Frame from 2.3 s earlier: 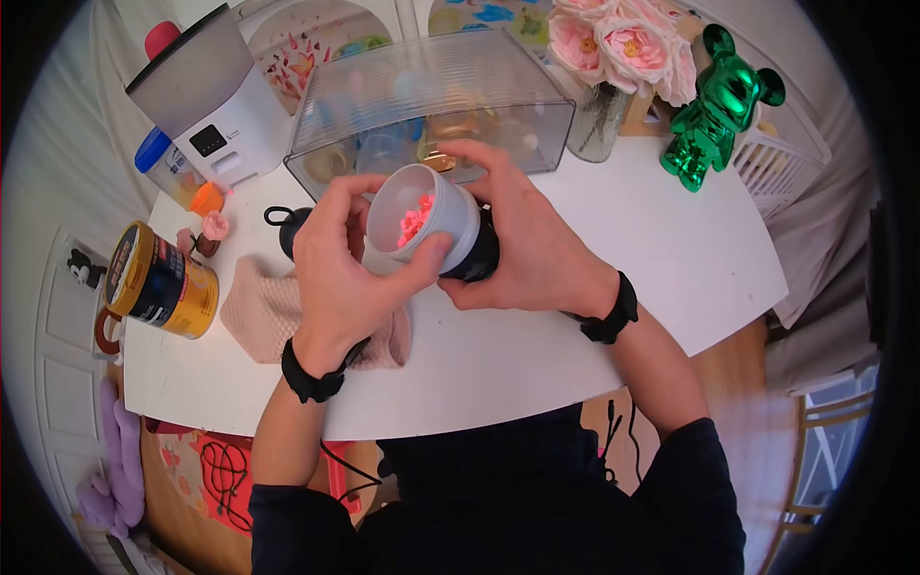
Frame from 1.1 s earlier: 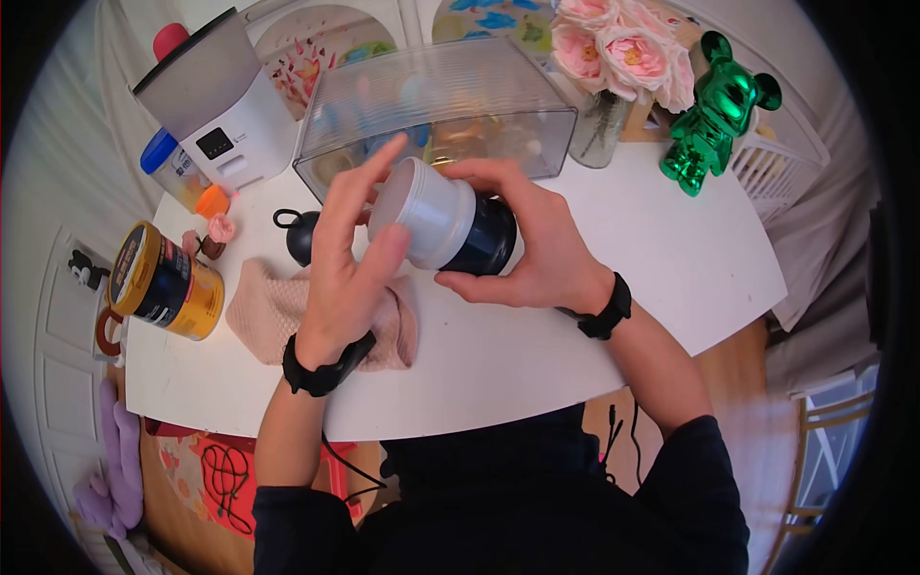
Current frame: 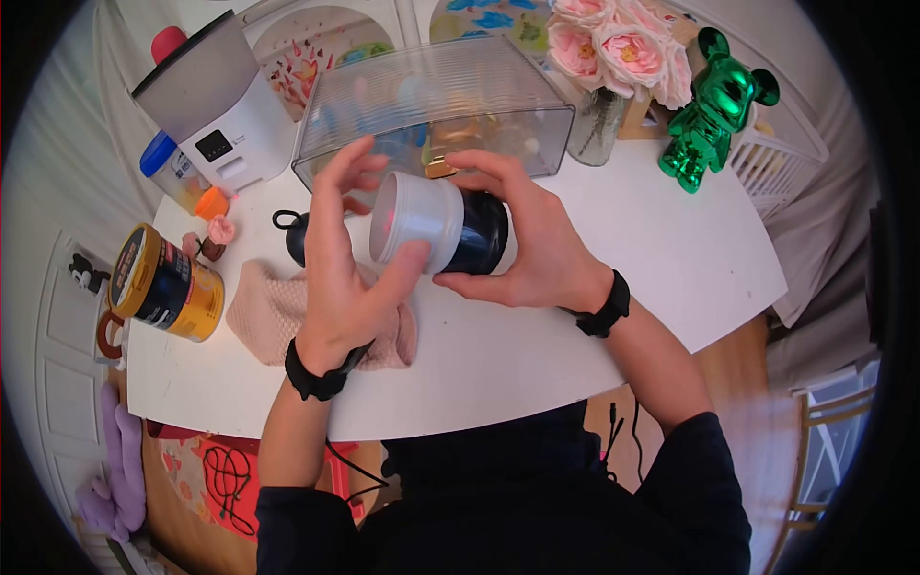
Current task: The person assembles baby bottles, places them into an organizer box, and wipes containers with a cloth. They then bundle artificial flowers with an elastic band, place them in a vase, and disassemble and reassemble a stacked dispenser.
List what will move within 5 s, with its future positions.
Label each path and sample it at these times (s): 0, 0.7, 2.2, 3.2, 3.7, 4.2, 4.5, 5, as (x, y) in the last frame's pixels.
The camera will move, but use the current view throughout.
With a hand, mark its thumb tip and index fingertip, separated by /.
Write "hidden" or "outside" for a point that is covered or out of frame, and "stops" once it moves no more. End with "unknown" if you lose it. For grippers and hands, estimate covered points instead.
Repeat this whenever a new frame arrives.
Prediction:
translucent gray-blue dispenser cup: (417, 223) (415, 217) (485, 177) (475, 189) (461, 229) stops
dark navy dispenser base cup: (480, 231) (478, 224) (505, 222) (499, 231) (486, 258) stops
pale pink dispenser cup: hidden hidden (439, 225) (422, 245) (403, 210) stops
left hand: (412, 259)/(373, 150) (428, 233)/(384, 162) (430, 249)/(418, 177) (440, 266)/(406, 214) (410, 206)/(369, 199) (414, 204)/(370, 201) (409, 199)/(366, 204) (405, 200)/(356, 205)
right hand: (446, 279)/(453, 155) (444, 269)/(455, 150) (472, 225)/(507, 138) (471, 234)/(497, 152) (457, 265)/(457, 183) stops

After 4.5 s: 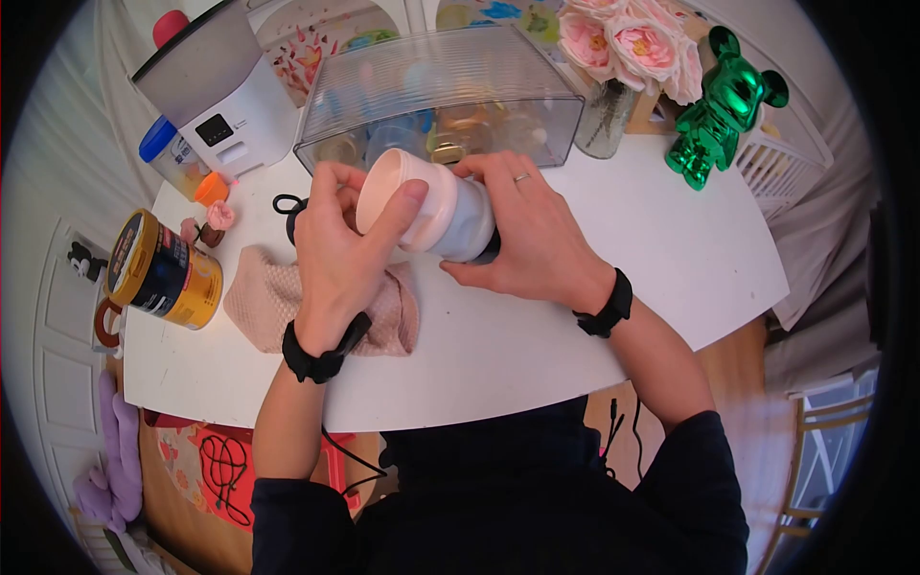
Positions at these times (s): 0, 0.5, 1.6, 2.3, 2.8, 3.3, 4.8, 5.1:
left hand: (415, 184)/(370, 189) (411, 185)/(360, 190) (415, 225)/(400, 136) (411, 207)/(368, 134) (409, 214)/(378, 128) (401, 220)/(373, 131) (415, 187)/(374, 177) (442, 216)/(389, 167)

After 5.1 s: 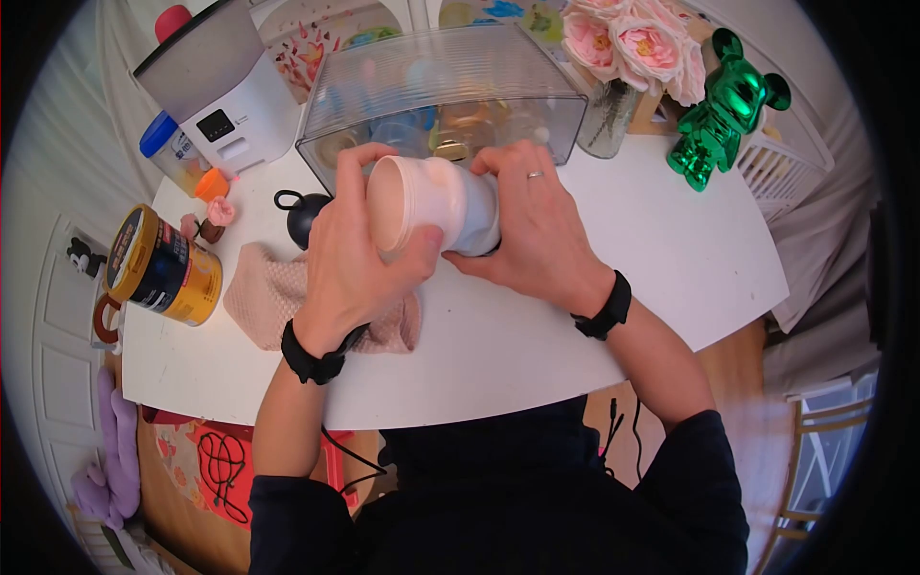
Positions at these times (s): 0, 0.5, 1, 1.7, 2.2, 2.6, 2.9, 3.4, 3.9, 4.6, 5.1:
pale pink dispenser cup: (415, 204) (413, 204) (414, 204) (420, 193) (423, 190) (429, 191) (427, 191) (425, 193) (424, 196) (424, 202) (425, 209)
left hand: (445, 213)/(392, 163) (436, 195)/(383, 195) (431, 190)/(378, 204) (417, 208)/(383, 140) (410, 230)/(411, 134) (401, 232)/(422, 143) (389, 229)/(413, 146) (426, 220)/(399, 147) (426, 230)/(411, 135) (430, 229)/(405, 148) (434, 237)/(415, 146)
right hand: (461, 245)/(476, 164) (460, 244)/(472, 165) (463, 242)/(472, 166) (462, 241)/(481, 161) (460, 245)/(484, 161) (462, 243)/(484, 159) (465, 240)/(485, 159) (465, 244)/(485, 162) (464, 247)/(482, 164) (461, 248)/(476, 167) (458, 264)/(462, 186)

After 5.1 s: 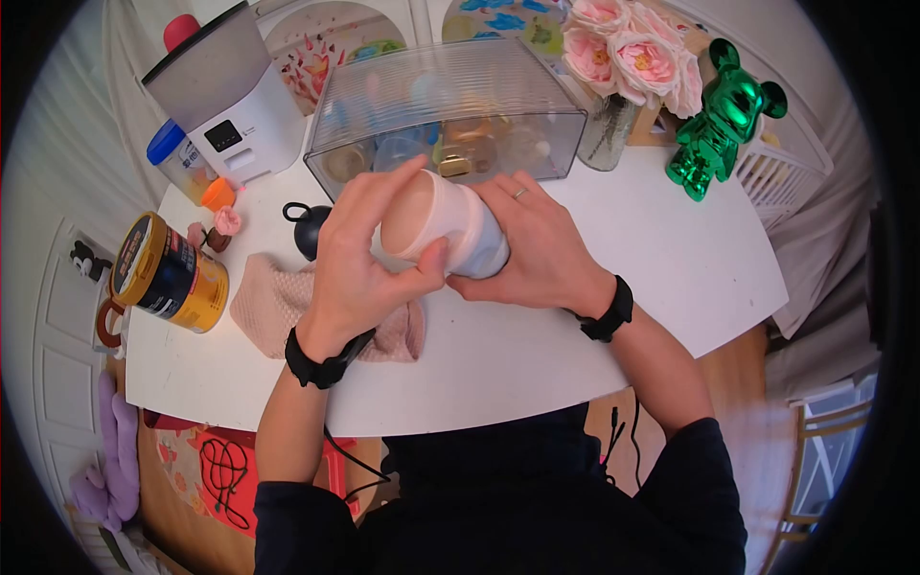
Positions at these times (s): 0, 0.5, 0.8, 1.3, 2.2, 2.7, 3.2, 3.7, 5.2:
translucent gray-blue dispenser cup: (487, 241) (492, 223) (496, 218) (498, 222) (499, 219) (498, 226) (495, 233) (498, 216) (500, 213)
pale pink dispenser cup: (430, 223) (446, 196) (450, 195) (463, 207) (463, 206) (465, 211) (462, 219) (456, 206) (462, 199)
dark domed lid with loop: (308, 231) (308, 231) (307, 230) (373, 187) (419, 187) (446, 185) (465, 194) (415, 192) (422, 177)
left hand: (438, 249)/(421, 162) (324, 205)/(275, 178) (338, 236)/(294, 215) (401, 198)/(376, 174) (417, 208)/(388, 176) (415, 234)/(393, 152) (420, 242)/(396, 156) (392, 190)/(368, 184) (416, 228)/(343, 140)
right hand: (461, 276)/(465, 200) (473, 247)/(485, 173) (479, 244)/(486, 170) (477, 249)/(482, 173) (485, 243)/(489, 172) (481, 250)/(490, 179) (479, 263)/(481, 188) (483, 242)/(484, 168) (484, 240)/(490, 167)

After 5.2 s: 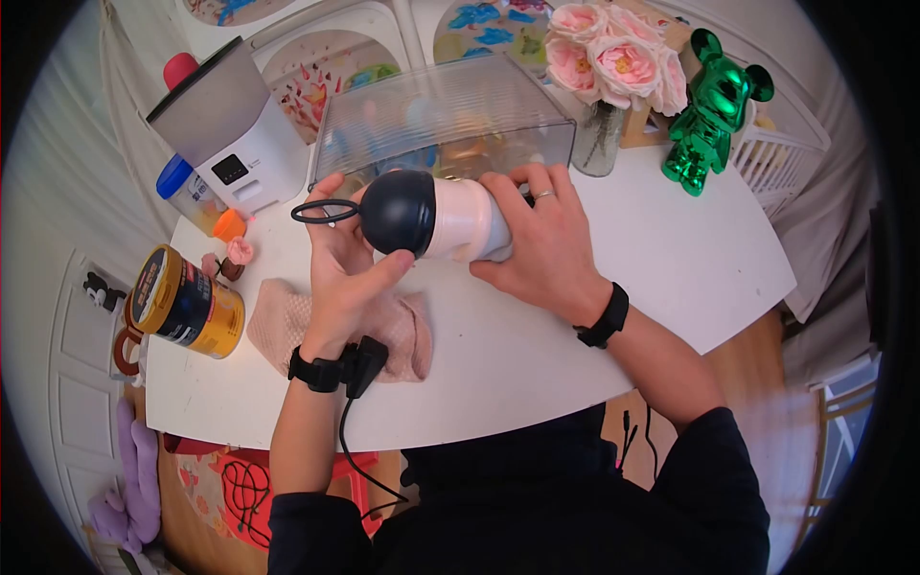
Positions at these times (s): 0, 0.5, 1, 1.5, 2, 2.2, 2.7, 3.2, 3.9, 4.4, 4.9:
translucent gray-blue dispenser cup: (497, 229) (499, 227) (498, 228) (495, 232) (490, 231) (492, 230) (495, 231) (493, 244) stops
left hand: (416, 250)/(342, 171) (419, 244)/(369, 175) (416, 247)/(369, 173) (434, 245)/(389, 181) (418, 226)/(382, 210) (422, 228)/(381, 210) (430, 240)/(390, 192) (429, 259)/(378, 170) (427, 255)/(382, 177) (431, 257)/(384, 175) (433, 263)/(389, 176)
right hand: (485, 255)/(483, 186) (489, 254)/(486, 179) (486, 252)/(486, 187) (482, 256)/(482, 190) (484, 253)/(478, 186) (487, 252)/(479, 184) (489, 259)/(483, 187) (474, 270)/(479, 203) stops

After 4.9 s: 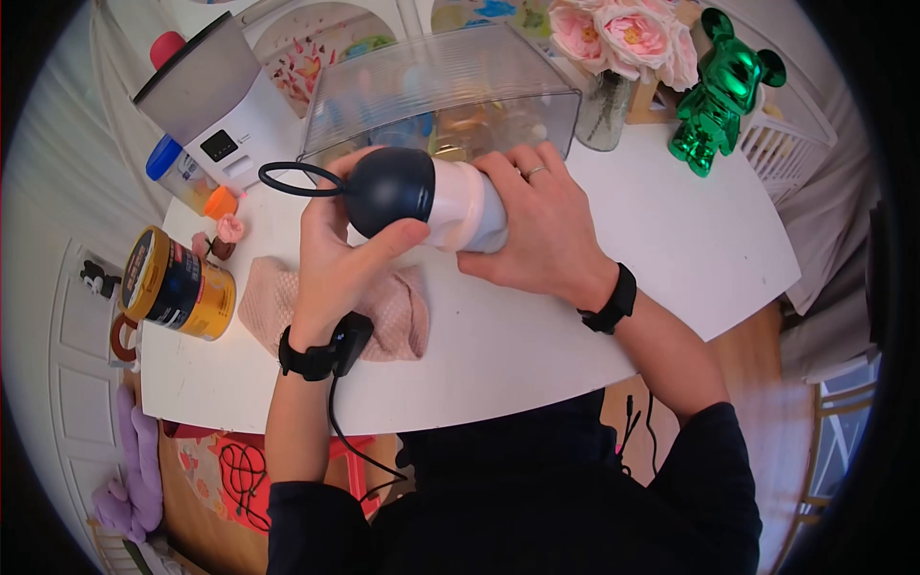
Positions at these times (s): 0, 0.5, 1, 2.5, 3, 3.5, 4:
translucent gray-blue dispenser cup: (492, 218) (493, 228) (497, 219) (484, 246) (474, 260) (475, 261) hidden
dark navy dispenser base cup: hidden hidden hidden (466, 268) (449, 284) stops
pale pink dispenser cup: (456, 206) (460, 218) (466, 207) (461, 235) (449, 245) stops
dark domed lid with loop: (390, 193) (394, 206) (399, 201) (437, 184) stops
left hand: (427, 236)/(380, 144) (427, 269)/(394, 145) (427, 250)/(391, 160) (448, 250)/(400, 140) (455, 250)/(401, 145) stops
right hand: (470, 245)/(478, 173) (473, 259)/(473, 184) (479, 246)/(479, 172) (452, 260)/(460, 151) (449, 278)/(445, 168) stops

